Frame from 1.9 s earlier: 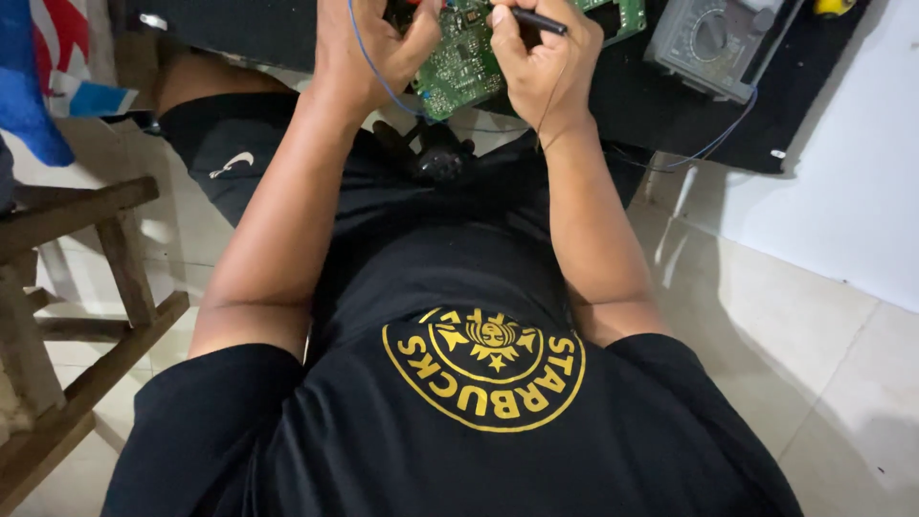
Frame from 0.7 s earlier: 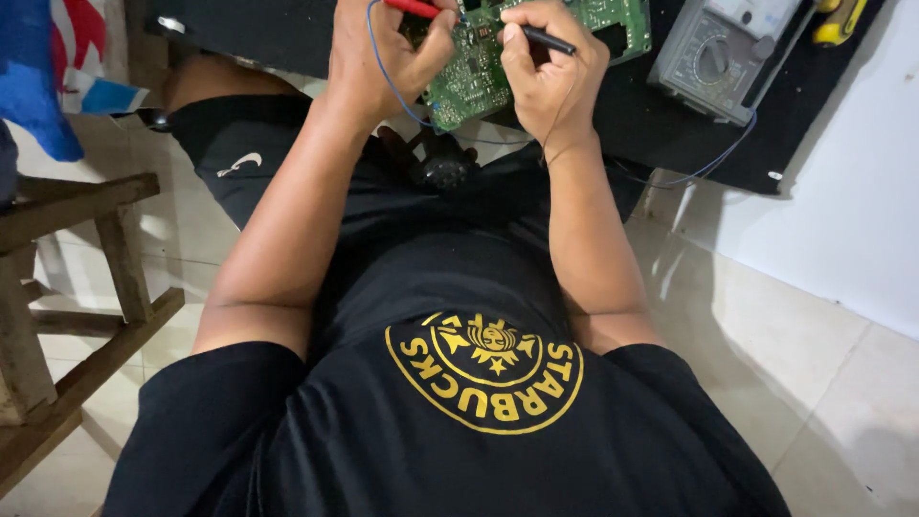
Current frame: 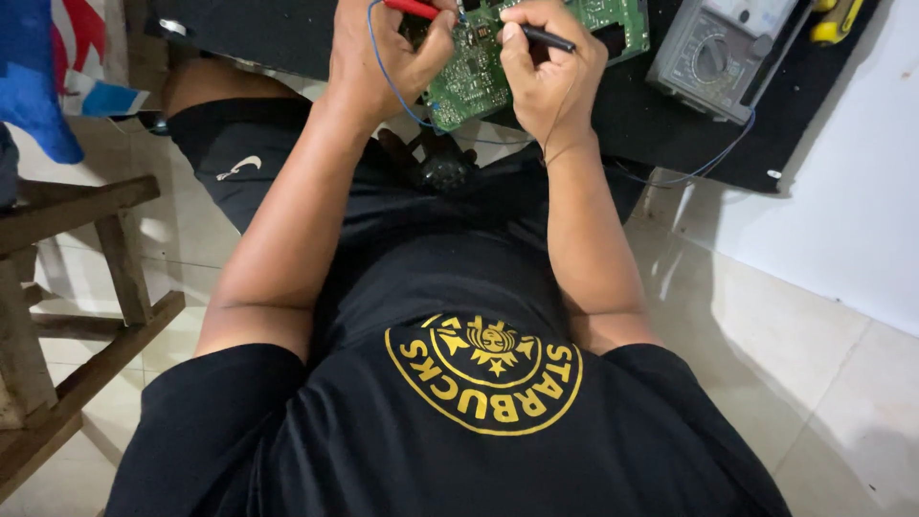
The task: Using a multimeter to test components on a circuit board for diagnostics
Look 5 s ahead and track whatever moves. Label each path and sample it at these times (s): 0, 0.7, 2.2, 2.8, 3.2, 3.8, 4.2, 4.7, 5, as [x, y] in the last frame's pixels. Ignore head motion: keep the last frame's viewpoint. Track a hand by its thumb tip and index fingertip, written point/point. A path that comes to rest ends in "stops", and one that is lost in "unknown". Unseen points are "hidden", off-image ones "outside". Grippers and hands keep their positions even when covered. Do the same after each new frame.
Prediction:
red multimeter probe: [415, 7] [418, 10] [404, 3] outside outside [412, 6] [422, 3] outside outside
black multimeter probe: [543, 37] [546, 38] [533, 32] outside outside [588, 25] [582, 20] [571, 32] [571, 35]
left hand: [446, 18]/[443, 8] [448, 23]/[444, 11] [434, 20]/[434, 6] outside outside [440, 24]/[437, 5] [448, 19]/[448, 9] [441, 11]/[442, 3] [442, 12]/[444, 6]
right hand: [509, 28]/[507, 17] [513, 30]/[513, 17] [502, 29]/[502, 12] outside outside [569, 7]/outside [564, 7]/outside [549, 25]/[555, 3] [548, 25]/[551, 9]

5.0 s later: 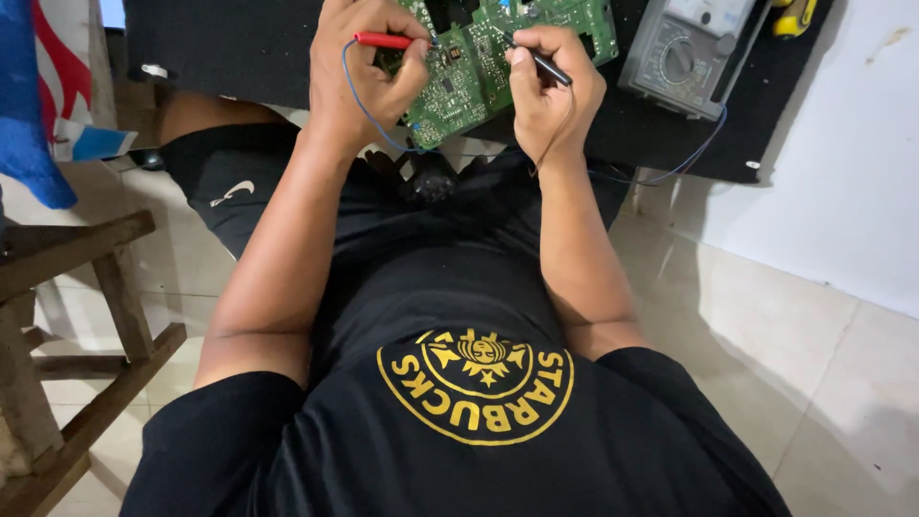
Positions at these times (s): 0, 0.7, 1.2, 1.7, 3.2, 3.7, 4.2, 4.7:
left hand: [415, 50]/[416, 45] [415, 51]/[412, 41] [408, 51]/[409, 43] [414, 47]/[410, 40] [414, 39]/[411, 32] [406, 37]/[403, 33] [410, 39]/[405, 30] [415, 32]/[406, 24]

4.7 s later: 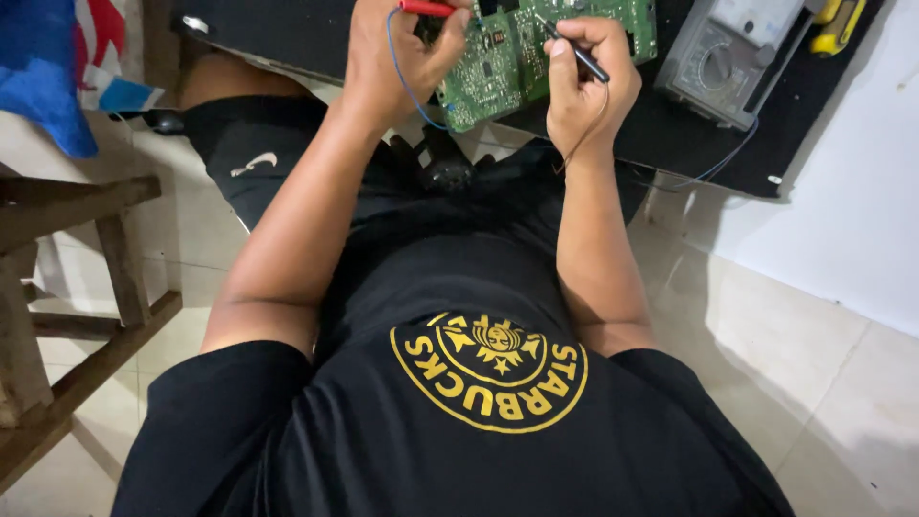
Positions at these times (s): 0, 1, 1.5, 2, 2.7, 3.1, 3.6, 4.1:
red multimeter probe: [428, 7] [434, 16] [440, 22] stops
black multimeter probe: [580, 55] [576, 56] [575, 62] [566, 72] [563, 69] [568, 67] [565, 68] [561, 64]
left hand: [463, 16]/[457, 5] [464, 27]/[463, 17] [468, 36]/[468, 27] [465, 44]/[466, 36] [467, 39]/[466, 31] [468, 38]/[469, 29] [468, 46]/[470, 37] [465, 46]/[466, 37]
right hand: [561, 45]/[565, 30] [560, 54]/[566, 34] [547, 55]/[558, 46] [538, 66]/[542, 53] [538, 65]/[541, 53] [543, 60]/[546, 48] [541, 62]/[546, 47] [533, 63]/[539, 46]

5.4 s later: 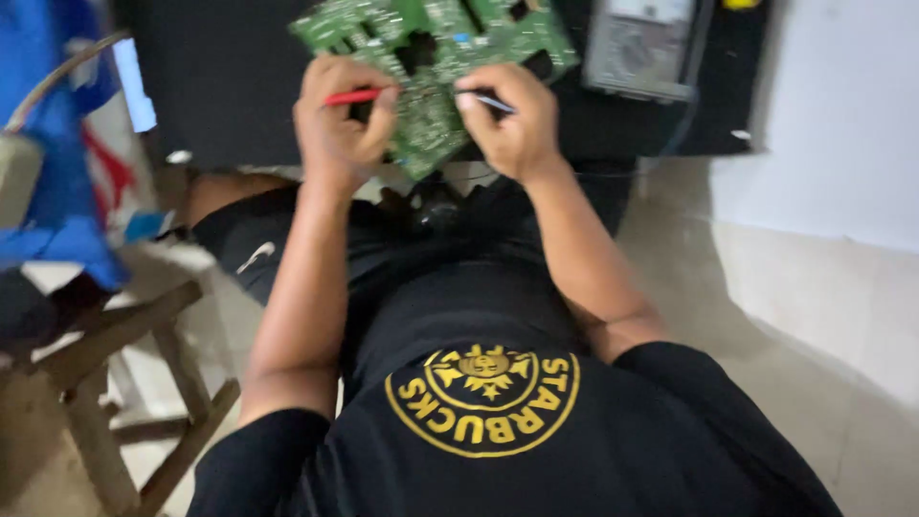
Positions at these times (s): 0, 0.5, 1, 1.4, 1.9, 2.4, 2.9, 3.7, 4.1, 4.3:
red multimeter probe: [355, 98] [344, 87] [366, 146] [369, 156] [415, 100] [472, 15] [512, 50] [507, 76] [501, 86] [503, 92]
black multimeter probe: [488, 101] [494, 92] [432, 135] [439, 140] [455, 111] [492, 38] [527, 75] [523, 93] [518, 104] [520, 109]
left hand: [391, 96]/[386, 88] [375, 79]/[369, 67] [396, 129]/[389, 107] [396, 154]/[387, 147] [396, 136]/[387, 94] [489, 184]/[486, 189] [495, 226]/[498, 223] [495, 240]/[477, 238] [489, 242]/[465, 234] [448, 224]/[435, 218]
right hand: [467, 99]/[467, 86] [477, 90]/[481, 75] [419, 125]/[406, 93] [413, 148]/[401, 119] [429, 112]/[421, 90] [464, 25]/[467, 8] [496, 68]/[505, 51] [497, 88]/[502, 73] [491, 96]/[496, 80] [494, 103]/[500, 87]

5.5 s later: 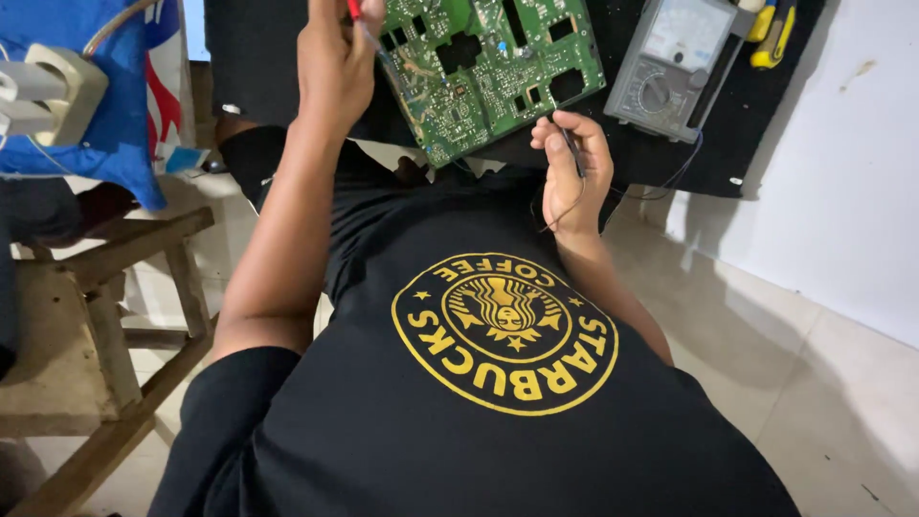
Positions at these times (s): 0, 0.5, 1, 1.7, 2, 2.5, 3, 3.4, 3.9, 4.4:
red multimeter probe: [355, 9] [369, 95] [389, 107] [420, 107] [424, 114] [429, 113] [430, 111] [430, 110] [418, 105] [394, 83]
black multimeter probe: [570, 148] [584, 64] [571, 60] [521, 113] [516, 117] [520, 115] [516, 117] stops
large green circuit board with cutouts: [485, 50] [486, 64] [464, 62] [485, 68] stops
left hand: [366, 19]/outside [385, 109]/[367, 72] [402, 110]/[384, 91] [436, 104]/[435, 87] [440, 118]/[438, 99] [444, 113]/[451, 96] [446, 110]/[450, 94] [446, 110]/[452, 94] [435, 105]/[439, 89] [423, 80]/[421, 71]
right hand: [553, 139]/[559, 117] [592, 87]/[590, 64] [541, 47]/[546, 27] [497, 104]/[499, 91] [497, 110]/[498, 94] [500, 105]/[500, 91] [493, 108]/[495, 101] stops

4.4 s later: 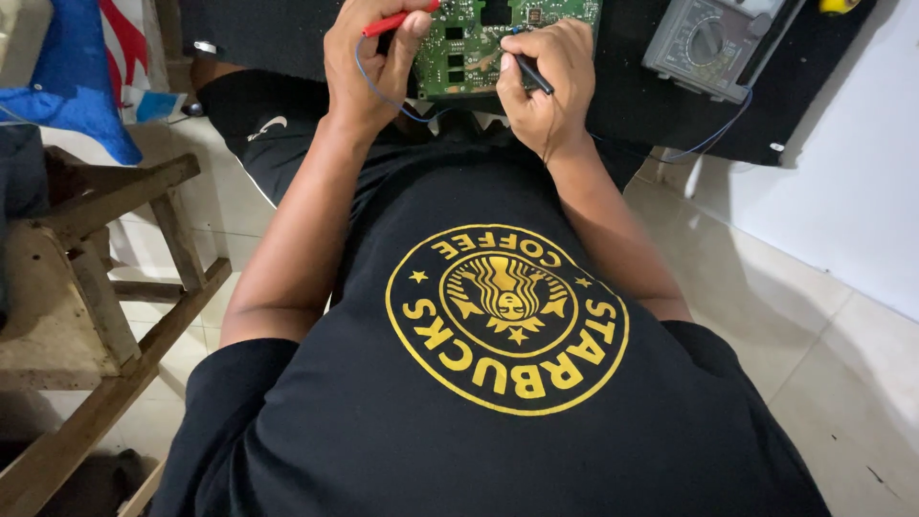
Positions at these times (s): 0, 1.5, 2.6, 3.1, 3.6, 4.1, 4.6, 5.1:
red multimeter probe: [393, 22] [396, 27] [393, 34] [392, 35] [389, 32] [375, 37] [371, 18] outside
black multimeter probe: [530, 70] [496, 81] [496, 70] [494, 73] [493, 73] [492, 66] [493, 60] outside
left hand: [429, 19]/[426, 7] [424, 16]/[422, 6] [421, 20]/[419, 13] [420, 23]/[418, 13] [413, 20]/[416, 12] [397, 18]/[400, 24] [396, 1]/outside outside
right hand: [505, 58]/[506, 49] [482, 72]/[475, 54] [479, 66]/[476, 44] [480, 66]/[474, 43] [476, 65]/[470, 46] [478, 65]/[471, 42] [474, 59]/[468, 32] outside

